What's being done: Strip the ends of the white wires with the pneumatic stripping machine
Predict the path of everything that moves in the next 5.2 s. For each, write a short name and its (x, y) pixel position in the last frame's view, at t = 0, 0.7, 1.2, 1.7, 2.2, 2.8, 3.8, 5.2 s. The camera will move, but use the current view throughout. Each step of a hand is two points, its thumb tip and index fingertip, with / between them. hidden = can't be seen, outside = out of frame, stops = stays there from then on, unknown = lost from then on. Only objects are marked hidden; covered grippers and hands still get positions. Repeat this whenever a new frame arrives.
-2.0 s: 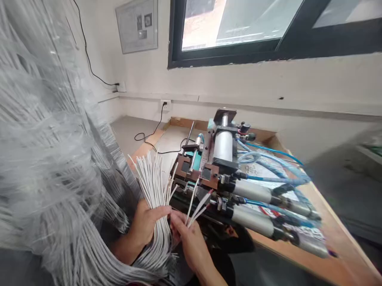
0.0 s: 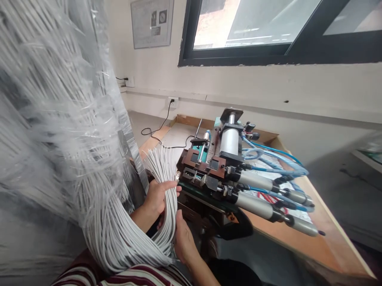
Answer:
bundle of white wires: (169, 199) (169, 205) (174, 190) (177, 189) (176, 197) (174, 196) (172, 196) (175, 190)
left hand: (178, 185)/(176, 182) (180, 197)/(176, 194) (183, 180)/(177, 178) (186, 180)/(180, 177) (187, 190)/(183, 186) (185, 190)/(178, 185) (181, 187)/(175, 184) (184, 180)/(179, 177)
right hand: (182, 207)/(163, 217) (185, 196)/(179, 196) (196, 186)/(191, 186) (198, 180)/(193, 182) (197, 184)/(192, 186) (197, 179)/(192, 181) (193, 192)/(188, 195) (201, 184)/(196, 190)

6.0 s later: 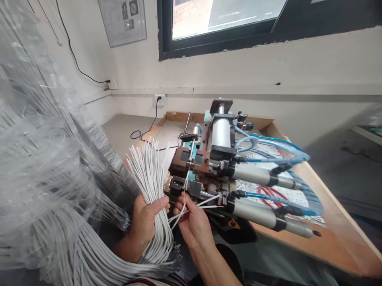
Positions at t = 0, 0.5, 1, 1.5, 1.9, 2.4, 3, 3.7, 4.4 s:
bundle of white wires: (159, 211) (158, 220) (159, 230) (158, 230) (159, 233) (160, 234) (159, 236) (150, 229) (154, 221)
left hand: (168, 199)/(164, 196) (169, 205)/(165, 198) (176, 221)/(171, 207) (171, 221)/(167, 212) (175, 228)/(171, 211) (176, 228)/(171, 215) (176, 235)/(170, 220) (165, 220)/(160, 208) (168, 213)/(163, 202)
right hand: (183, 193)/(184, 194) (174, 222)/(173, 234) (173, 232)/(176, 258) (178, 232)/(171, 232) (173, 245)/(162, 242) (173, 247)/(170, 251) (174, 226)/(176, 224) (167, 243)/(167, 243) (168, 233)/(164, 233)

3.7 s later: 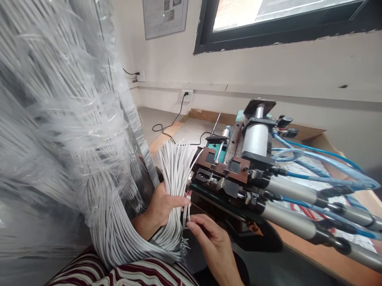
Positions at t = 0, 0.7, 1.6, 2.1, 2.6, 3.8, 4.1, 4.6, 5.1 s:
bundle of white wires: (175, 207) (179, 201) (184, 187) (186, 192) (181, 207) (183, 214) (180, 212) (180, 191) (192, 178)
single white wire: (189, 211) (191, 208) (215, 183) (210, 191) (195, 216) (197, 216) (194, 226) (193, 203) (204, 191)
left hand: (191, 202)/(186, 191) (194, 196)/(189, 187) (195, 178)/(189, 172) (198, 184)/(195, 180) (199, 203)/(194, 197) (202, 207)/(195, 195) (197, 206)/(191, 197) (195, 187)/(191, 177) (208, 174)/(206, 167)
right hand: (190, 222)/(188, 223) (190, 215)/(185, 214) (215, 184)/(209, 186) (209, 197)/(203, 198) (198, 219)/(195, 234) (195, 228)/(190, 227) (289, 239)/(287, 239) unknown

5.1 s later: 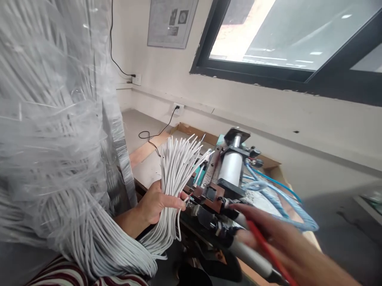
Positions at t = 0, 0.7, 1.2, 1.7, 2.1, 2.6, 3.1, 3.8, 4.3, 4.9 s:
bundle of white wires: (169, 207) (176, 196) (160, 206) (156, 220) (154, 214) (163, 209) (162, 212) stops
red-handled wire cutters: (255, 232) (215, 213) hidden hidden hidden hidden hidden hidden hidden hidden
single white wire: (179, 224) (186, 212) (173, 220) (172, 232) (183, 223) (188, 211) (190, 225) (201, 248) (204, 231) hidden
left hand: (186, 205)/(185, 196) (194, 198)/(193, 185) (176, 202)/(174, 190) (172, 213)/(168, 197) (169, 205)/(166, 198) (176, 201)/(172, 195) (175, 203)/(171, 197) (175, 207)/(171, 198) (174, 204)/(170, 199) (173, 204)/(170, 197)
right hand: (245, 225)/(238, 206) (196, 207)/(203, 214) unknown

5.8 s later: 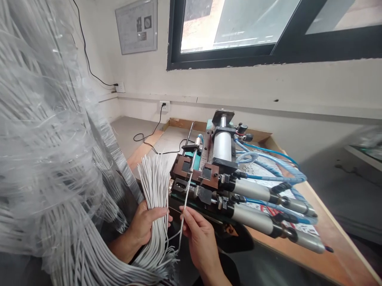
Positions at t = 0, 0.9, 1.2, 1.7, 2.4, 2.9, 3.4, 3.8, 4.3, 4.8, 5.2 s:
bundle of white wires: (159, 218) (162, 223) (162, 223) (162, 222) (161, 223) (163, 224) (163, 217) (166, 217) stops
small bunch of stripped white wires: (184, 211) (202, 215) (208, 215) (206, 214) (206, 217) (198, 210) (210, 206) (201, 209) (208, 205) (208, 207) (203, 200)
left hand: (168, 209)/(167, 207) (174, 217)/(175, 213) (173, 213)/(172, 212) (173, 214)/(171, 209) (173, 215)/(170, 210) (176, 216)/(173, 211) (173, 206)/(169, 202) (177, 209)/(174, 204) (176, 203)/(172, 199) (176, 203)/(173, 197) (178, 207)/(175, 200)
right hand: (185, 211)/(180, 208) (184, 212)/(180, 211) (189, 211)/(185, 211) (187, 208)/(183, 212) (186, 212)/(182, 218) (176, 210)/(173, 212) (188, 198)/(185, 203) (182, 203)/(179, 205) (188, 195)/(185, 199) (188, 197)/(185, 199) (182, 195)/(177, 199)

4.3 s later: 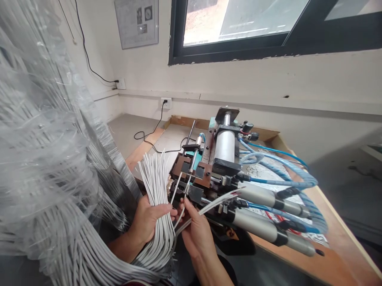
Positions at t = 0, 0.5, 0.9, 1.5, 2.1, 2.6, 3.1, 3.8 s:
bundle of white wires: (162, 216) (162, 216) (162, 219) (161, 219) (160, 222) (158, 221) (162, 227) (158, 226)
small bunch of stripped white wires: (206, 209) (206, 211) (201, 204) (206, 208) (204, 220) (212, 232) (201, 228) (200, 215)
left hand: (173, 206)/(169, 202) (172, 206)/(170, 199) (175, 210)/(172, 203) (172, 206)/(168, 201) (172, 212)/(169, 204) (170, 209)/(165, 205) (175, 222)/(173, 212) (171, 216)/(169, 209)
right hand: (185, 198)/(183, 201) (185, 199)/(183, 201) (179, 198)/(174, 201) (186, 196)/(182, 199) (182, 211)/(179, 211) (186, 225)/(182, 221) (180, 214)/(177, 217) (179, 211)/(175, 213)

